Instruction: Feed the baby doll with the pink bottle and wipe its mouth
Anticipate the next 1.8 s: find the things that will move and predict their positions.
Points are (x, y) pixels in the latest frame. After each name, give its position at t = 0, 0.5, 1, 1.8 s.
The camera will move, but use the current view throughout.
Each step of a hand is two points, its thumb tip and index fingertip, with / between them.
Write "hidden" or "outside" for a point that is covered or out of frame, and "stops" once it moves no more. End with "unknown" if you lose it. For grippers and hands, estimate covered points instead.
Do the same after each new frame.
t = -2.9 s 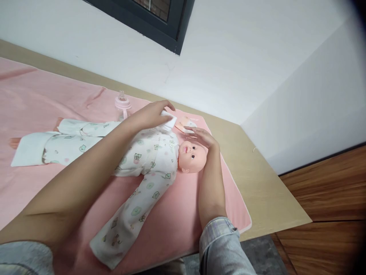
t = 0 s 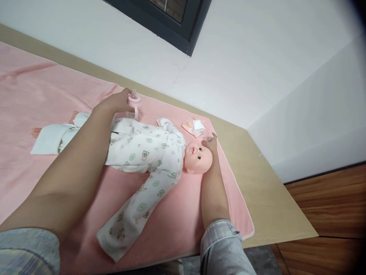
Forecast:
pink baby bottle: (134, 105) (132, 103) (155, 102) (190, 110)
left hand: (137, 114)/(133, 95) (139, 108)/(129, 89) (157, 109)/(160, 96) (179, 123)/(190, 102)

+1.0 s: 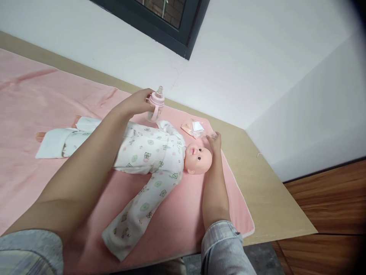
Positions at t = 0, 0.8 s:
pink baby bottle: (156, 105) (190, 112)
left hand: (157, 112)/(160, 99) (179, 125)/(189, 104)

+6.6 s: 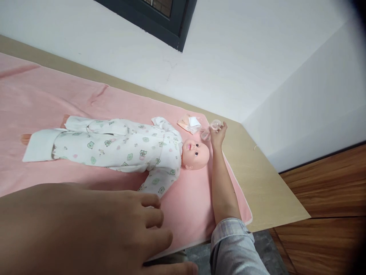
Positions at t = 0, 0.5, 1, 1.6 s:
pink baby bottle: (213, 129) (213, 129) (218, 123) (192, 109)
right hand: (211, 128)/(223, 121) (212, 129)/(223, 120) (215, 121)/(232, 113) (189, 116)/(208, 92)

